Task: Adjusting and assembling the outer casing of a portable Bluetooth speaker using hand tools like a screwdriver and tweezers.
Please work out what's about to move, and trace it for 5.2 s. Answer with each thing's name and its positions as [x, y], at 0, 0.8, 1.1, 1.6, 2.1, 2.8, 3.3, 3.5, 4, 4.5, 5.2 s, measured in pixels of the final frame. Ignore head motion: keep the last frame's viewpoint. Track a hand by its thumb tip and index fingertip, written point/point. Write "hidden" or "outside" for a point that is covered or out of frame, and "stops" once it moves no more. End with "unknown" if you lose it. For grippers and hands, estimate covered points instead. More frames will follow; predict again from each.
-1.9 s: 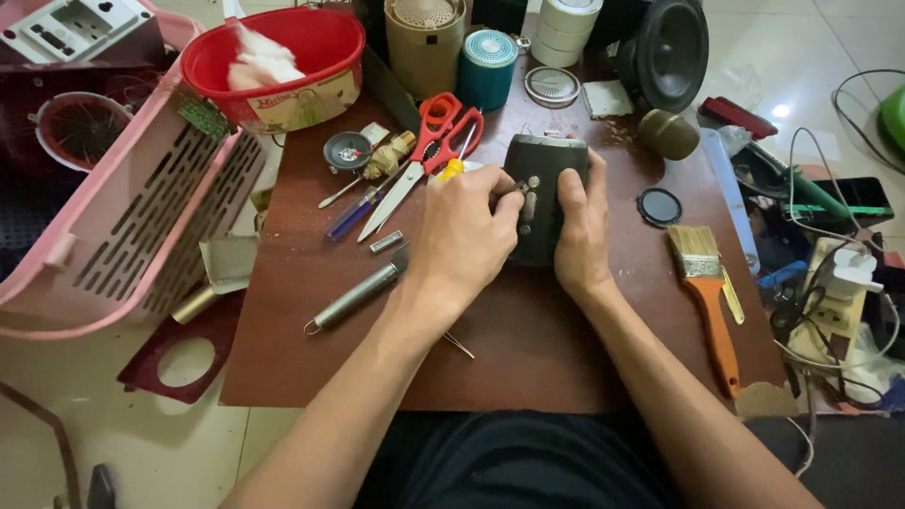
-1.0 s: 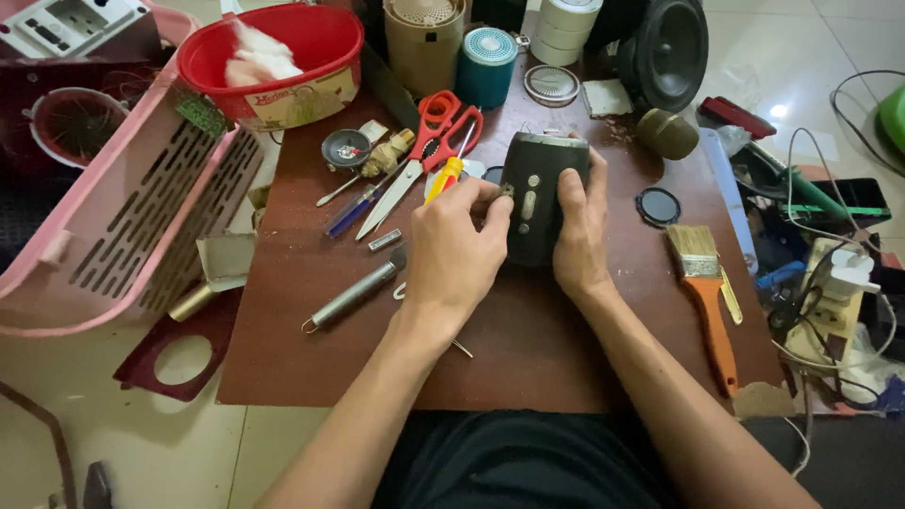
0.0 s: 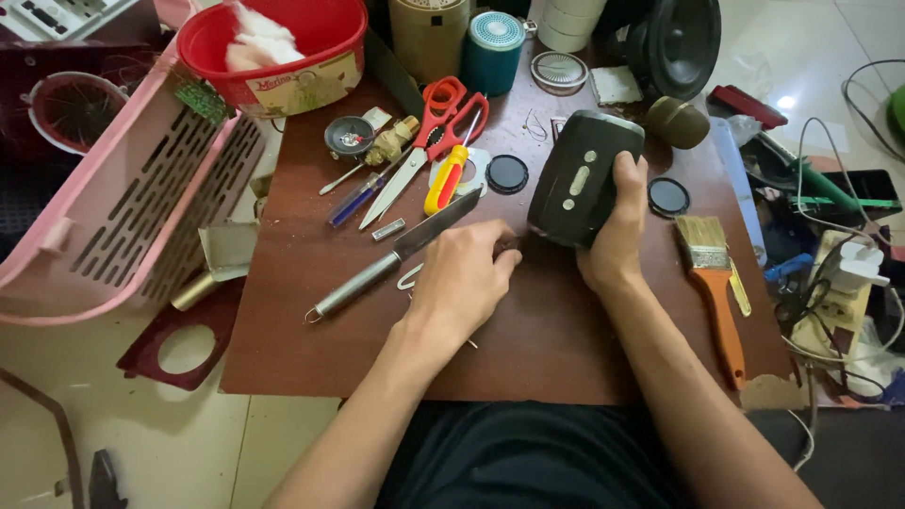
black portable Bluetooth speaker: [584, 178] [584, 179] [588, 176] [587, 176] [584, 177] [586, 178] [576, 186] [573, 190] [568, 193] [561, 194] [558, 195]
double-edge razor blade: [498, 219] [493, 249] [493, 244] [493, 244] [489, 260] [495, 277] stops
flat slotted metal pry tool: [413, 276] [413, 276] [413, 276] [456, 255] [463, 267] [454, 244] [523, 211] [529, 204] [534, 190] [536, 196] [544, 197]
steel knife with silver handle: [396, 254] [396, 254] [396, 254] [396, 254] [396, 254] [351, 281] [394, 252] stops
thin metal tweezers: [471, 342] [471, 342] [471, 342] [471, 342] [467, 339] [454, 368] stops
left hand: [513, 253]/[514, 245] [486, 249]/[494, 240] [468, 227]/[464, 242] [461, 267]/[448, 261] [453, 291]/[434, 290] [471, 258]/[456, 237] [543, 210]/[528, 194] [540, 203]/[529, 198] [531, 194]/[534, 182] [523, 203]/[522, 197] [520, 215]/[525, 205]
right hand: [626, 152]/[610, 142] [624, 150]/[607, 151] [630, 147]/[618, 144] [628, 149]/[610, 144] [621, 150]/[607, 142] [639, 131]/[594, 161] [624, 144]/[583, 171] [613, 148]/[586, 157] [596, 159]/[582, 148] [584, 163]/[577, 140] [578, 164]/[574, 148]

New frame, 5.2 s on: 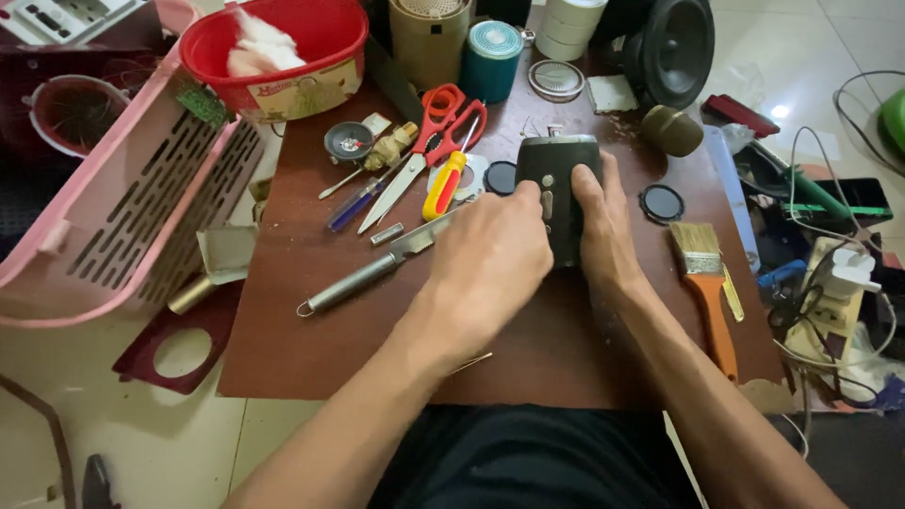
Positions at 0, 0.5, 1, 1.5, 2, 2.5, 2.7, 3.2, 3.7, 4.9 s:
black portable Bluetooth speaker: [559, 199] [565, 197] [566, 196] [564, 210] [568, 208] [576, 202] [575, 204] [580, 200] [593, 188] [584, 200]
flat slotted metal pry tool: [548, 200] [556, 201] [560, 211] [565, 220] [515, 212] [325, 176] [378, 198] [492, 246] [455, 239] [455, 239]
steel knife with silver handle: [393, 256] [393, 256] [393, 256] [393, 256] [393, 256] [393, 256] [393, 256] [393, 256] [347, 292] [529, 231]
left hand: [522, 218]/[526, 209] [544, 201]/[547, 217] [529, 212]/[520, 215] [551, 223]/[549, 250] [514, 218]/[524, 206] [277, 124]/[315, 123] [371, 161]/[402, 162] [486, 238]/[477, 221] [434, 238]/[431, 216] [541, 232]/[518, 268]
right hand: [579, 169]/[574, 154] [592, 161]/[575, 163] [585, 167]/[584, 159] [606, 171]/[574, 166] [609, 179]/[583, 169] [620, 168]/[599, 166] [621, 167]/[599, 169] [627, 164]/[603, 176] [655, 144]/[598, 165] [623, 173]/[609, 159]

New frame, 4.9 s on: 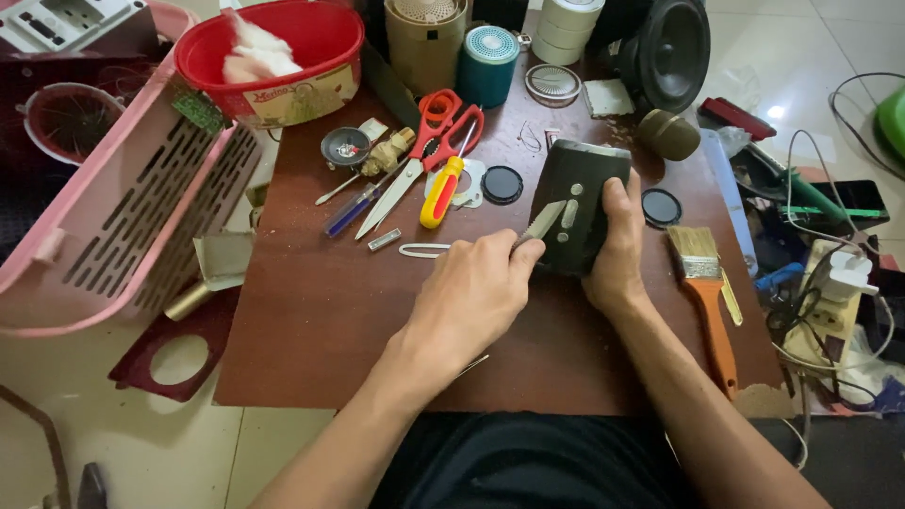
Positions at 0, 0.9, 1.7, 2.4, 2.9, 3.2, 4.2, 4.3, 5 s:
steel knife with silver handle: [522, 240] [542, 233] [541, 236] [541, 233] [544, 232] [522, 293] [507, 295] [513, 292] [547, 214]
left hand: [534, 240]/[513, 275] [536, 254]/[526, 259] [535, 260]/[528, 269] [532, 252]/[524, 263] [537, 253]/[527, 261] [561, 235]/[552, 266] [562, 234]/[556, 270] [559, 222]/[553, 275] [552, 225]/[525, 240]
right hand: [615, 179]/[601, 165] [608, 180]/[604, 159] [601, 180]/[600, 155] [611, 178]/[603, 157] [610, 174]/[607, 155] [621, 163]/[608, 159] [627, 150]/[587, 187] [631, 144]/[589, 187] [619, 163]/[593, 172]

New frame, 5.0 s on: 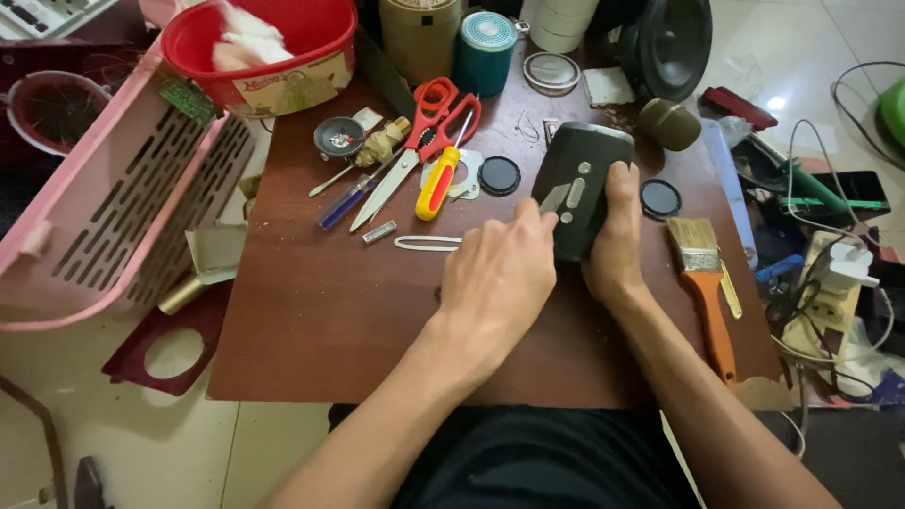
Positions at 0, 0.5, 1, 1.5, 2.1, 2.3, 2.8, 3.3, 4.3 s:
black portable Bluetooth speaker: [583, 189] [571, 201] [567, 201] [569, 204] [573, 199] [571, 200] [571, 202] [573, 202] [571, 194]
steel knife with silver handle: [546, 208] [536, 210] [542, 212] [536, 221] [518, 221] [511, 222] [445, 293] [452, 312] [452, 291]
left hand: [551, 218]/[525, 233] [524, 219]/[519, 232] [536, 227]/[523, 245] [529, 235]/[517, 252] [527, 228]/[514, 253] [529, 222]/[512, 246] [530, 212]/[510, 234] [535, 230]/[518, 250] [555, 211]/[530, 229]
right hand: [621, 155]/[594, 164] [594, 177]/[591, 151] [595, 180]/[589, 148] [583, 187]/[597, 141] [600, 175]/[599, 145] [596, 178]/[596, 146] [593, 177]/[596, 142] [594, 179]/[598, 145] [597, 159]/[603, 141]

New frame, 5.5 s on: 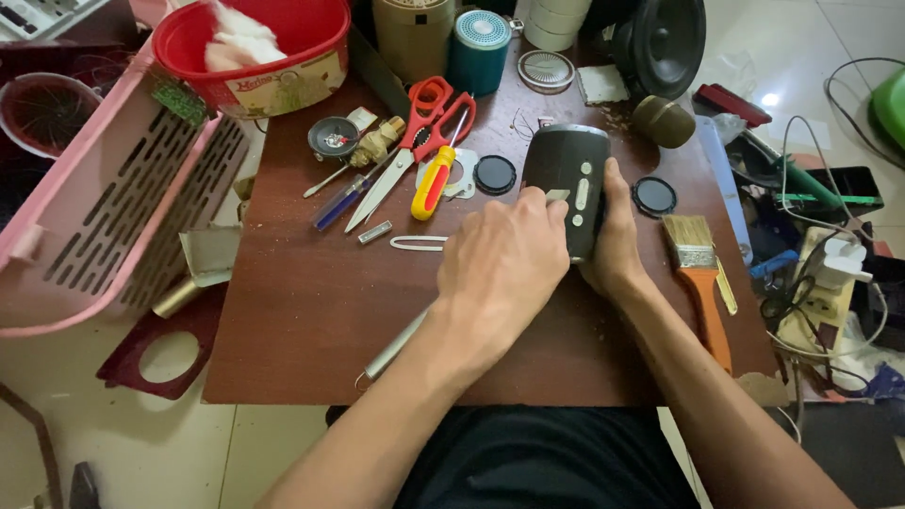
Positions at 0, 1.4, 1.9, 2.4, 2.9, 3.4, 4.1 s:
steel knife with silver handle: [461, 283] [463, 265] [461, 257] [537, 199] [548, 204] [532, 201] hidden
left hand: [559, 201]/[536, 230] [574, 209]/[531, 227] [583, 223]/[525, 225] [540, 202]/[524, 228] [548, 211]/[533, 238] [526, 216]/[513, 233] [511, 216]/[504, 223]
right hand: [618, 146]/[582, 188] [588, 160]/[552, 168] [598, 174]/[566, 188] [604, 164]/[579, 162] [594, 162]/[579, 172] [564, 181]/[594, 169] [526, 176]/[616, 145]

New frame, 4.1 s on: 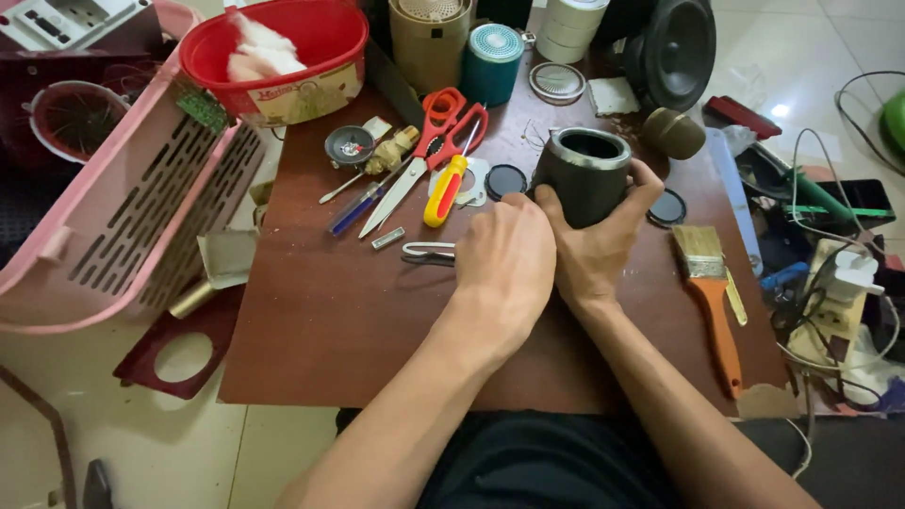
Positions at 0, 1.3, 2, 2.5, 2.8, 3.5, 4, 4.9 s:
left hand: [521, 221]/[514, 228] [519, 221]/[508, 226] [512, 231]/[507, 245] [522, 216]/[512, 229] [519, 219]/[511, 225] [529, 224]/[516, 229] [527, 217]/[510, 231] [524, 233]/[507, 246]
right hand: [537, 183]/[624, 154] [529, 194]/[616, 155] [544, 192]/[621, 162] [537, 195]/[615, 162] [531, 193]/[619, 161] [533, 194]/[621, 164] [550, 192]/[620, 168] [515, 220]/[608, 172]

